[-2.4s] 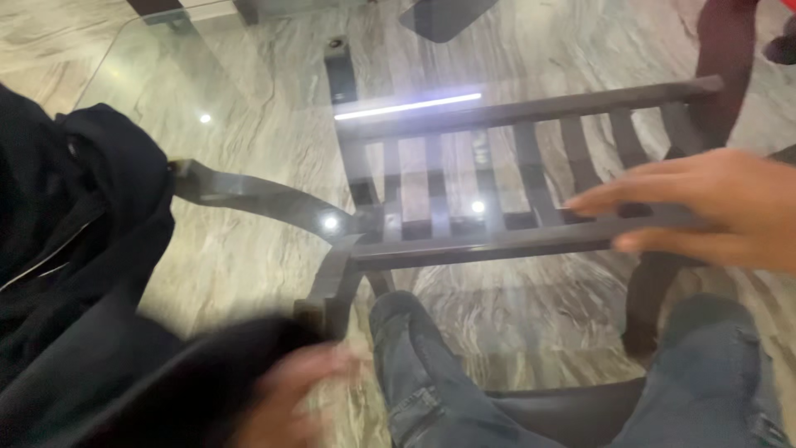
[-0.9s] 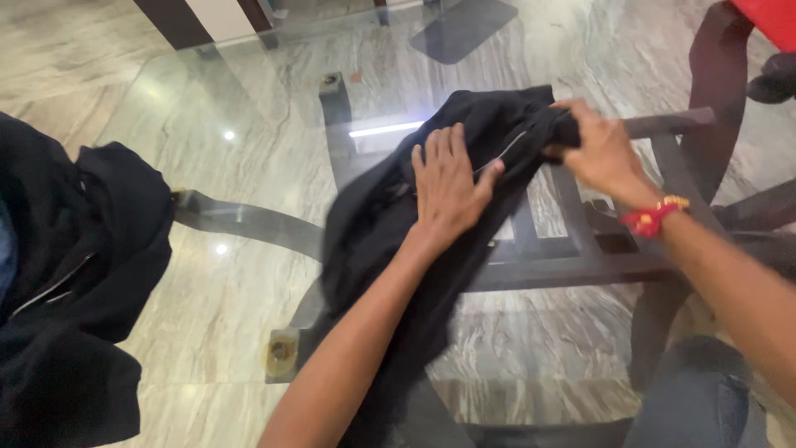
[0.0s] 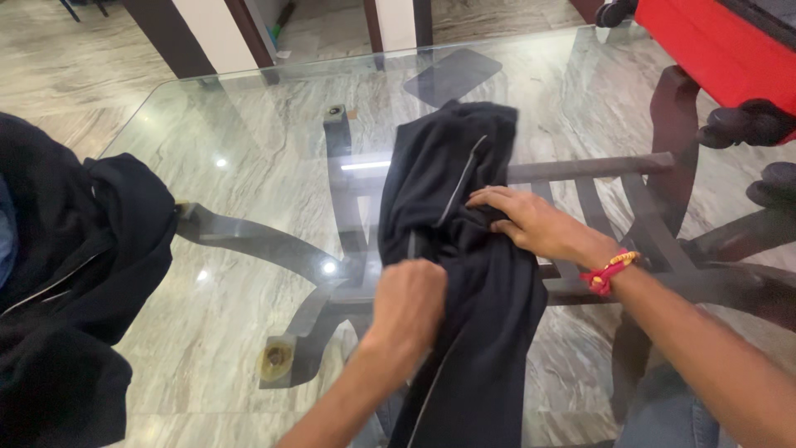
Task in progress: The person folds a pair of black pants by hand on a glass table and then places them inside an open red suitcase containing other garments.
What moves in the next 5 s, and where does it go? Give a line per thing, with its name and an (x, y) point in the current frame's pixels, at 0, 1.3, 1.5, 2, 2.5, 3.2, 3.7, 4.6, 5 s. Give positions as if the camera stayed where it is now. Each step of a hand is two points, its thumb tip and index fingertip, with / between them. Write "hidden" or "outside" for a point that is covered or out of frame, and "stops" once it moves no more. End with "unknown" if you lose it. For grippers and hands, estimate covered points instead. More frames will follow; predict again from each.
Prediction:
black track pants with white piping: (466, 268) (455, 278) (455, 278) (478, 257) (481, 266) (478, 275) (485, 282) (488, 300) (497, 293)
left hand: (429, 280)/(428, 285) (398, 219)/(391, 199) (352, 198)/(334, 189) (238, 221)/(221, 211) (452, 247)/(439, 203) (422, 206)/(398, 208) (437, 199)/(400, 216) (384, 232)/(361, 211) (346, 145)/(331, 131)
right hand: (493, 230)/(470, 203) (467, 250)/(474, 246) (528, 181)/(511, 187) (661, 146)/(653, 159) (518, 222)/(513, 186) (553, 186)/(571, 159) (549, 192)/(557, 166) (574, 211)/(579, 183) (641, 133)/(649, 120)

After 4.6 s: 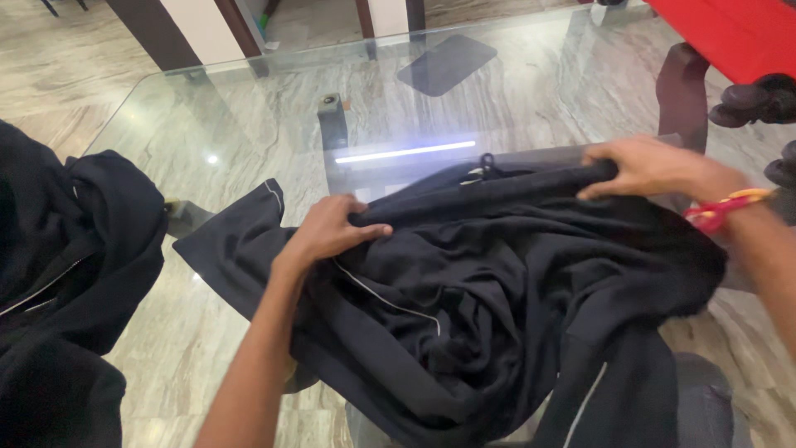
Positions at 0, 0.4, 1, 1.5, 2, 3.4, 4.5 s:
black track pants with white piping: (498, 299) (508, 291) (484, 269) (499, 236) (506, 233) (542, 236) (523, 194)
left hand: (387, 232)/(361, 210) (344, 142)/(328, 127) (453, 202)/(422, 165) (432, 186)/(414, 154) (402, 187)/(366, 172) (428, 333)/(383, 337) (420, 210)/(433, 173)
right hand: (585, 203)/(588, 173) (654, 119)/(661, 105) (514, 211)/(526, 167) (603, 141)/(610, 109) (447, 282)/(425, 235) (546, 202)/(536, 213) (514, 196)/(518, 152)

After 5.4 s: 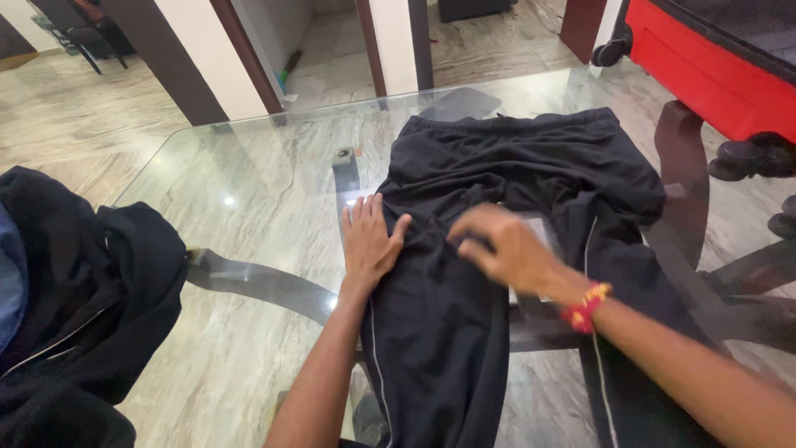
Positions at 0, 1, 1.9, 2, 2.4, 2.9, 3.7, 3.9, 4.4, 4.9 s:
black track pants with white piping: (498, 249) (528, 258) (518, 253) (509, 253) (510, 261) (497, 247) (489, 263) (496, 265) (490, 262) (488, 257)
left hand: (409, 214)/(376, 190) (479, 291)/(472, 259) (468, 275)/(451, 282) (462, 260)/(442, 274) (445, 273)/(431, 227) (379, 247)/(358, 214) (494, 299)/(491, 250) (503, 282)/(500, 234) (497, 248)/(482, 215) (499, 225)/(478, 204)
right hand: (462, 251)/(456, 235) (528, 243)/(508, 235) (484, 305)/(464, 274) (473, 340)/(439, 304) (502, 272)/(487, 254) (579, 210)/(582, 176) (601, 253)/(570, 213) (646, 211)/(621, 193) (618, 232)/(597, 221) (607, 226)/(626, 232)

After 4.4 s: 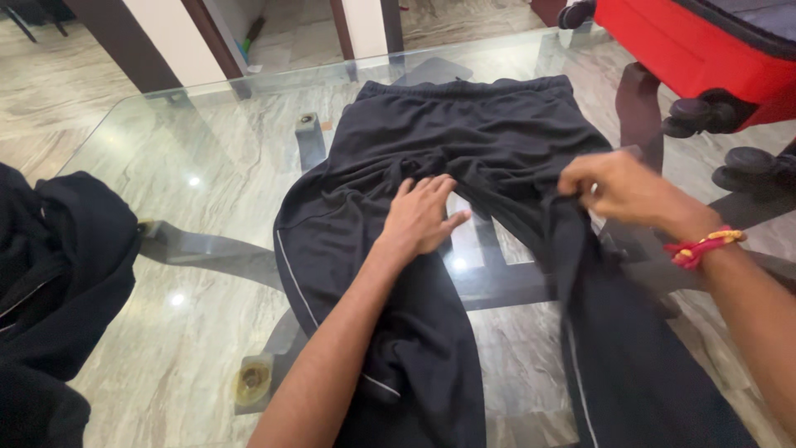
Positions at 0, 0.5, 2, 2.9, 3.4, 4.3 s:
left hand: (467, 216)/(452, 184) (468, 193)/(448, 172) (462, 194)/(473, 161) (456, 178)/(430, 150) (487, 203)/(481, 209) (472, 188)/(477, 192)
right hand: (582, 195)/(563, 185) (572, 190)/(590, 197) (503, 237)/(508, 223) (530, 209)/(531, 180) (550, 209)/(528, 169) (548, 181)/(544, 176)

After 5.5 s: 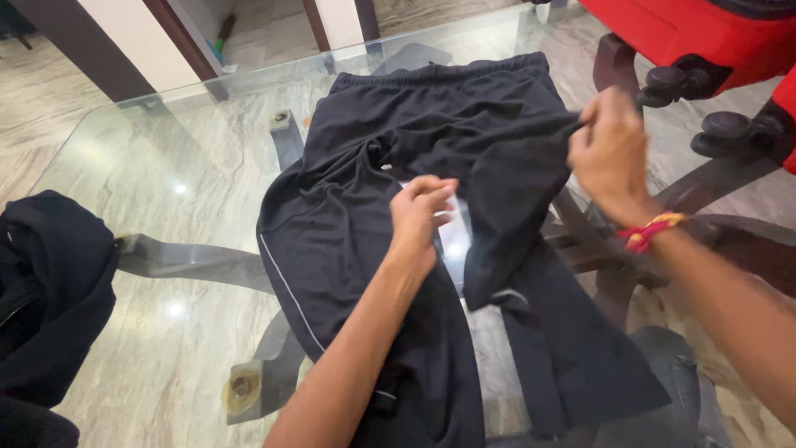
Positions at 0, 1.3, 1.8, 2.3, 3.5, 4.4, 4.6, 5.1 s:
black track pants with white piping: (435, 230) (432, 232) (443, 210) (442, 211) (466, 249) (477, 258) stops
left hand: (448, 192)/(443, 186) (472, 212)/(470, 186) (520, 269)/(544, 269) (375, 182)/(331, 140) (358, 169)/(316, 161) (409, 180)/(413, 149) (423, 180)/(428, 154) (399, 148)/(394, 142)
right hand: (589, 125)/(595, 119) (605, 231)/(589, 218) (509, 189)/(506, 139) (533, 217)/(523, 217) (556, 145)/(600, 117) (534, 184)/(522, 82) (500, 213)/(464, 151) (518, 198)/(510, 185)

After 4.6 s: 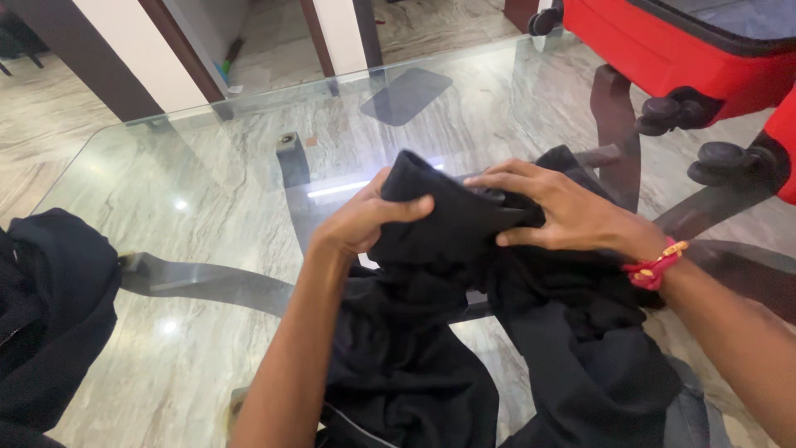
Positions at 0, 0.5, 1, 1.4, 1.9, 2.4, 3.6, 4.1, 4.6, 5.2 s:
black track pants with white piping: (479, 286) (477, 285) (463, 301) (459, 301) (461, 303) (452, 271) (453, 282) (455, 283) (456, 285) (384, 223)
left hand: (427, 211)/(433, 185) (405, 178)/(401, 171) (417, 217)/(418, 194) (406, 222)/(420, 181) (422, 220)/(426, 189) (414, 143)/(405, 116) (390, 129)/(401, 133) (388, 152)/(401, 156) (389, 158)/(393, 156) (353, 15)/outside
right hand: (501, 247)/(469, 185) (519, 234)/(511, 221) (486, 277)/(500, 281) (484, 255)/(513, 261) (485, 253)/(518, 263) (576, 153)/(579, 103) (482, 147)/(467, 150) (468, 167)/(461, 170) (485, 168)/(465, 157) (420, 258)/(447, 193)

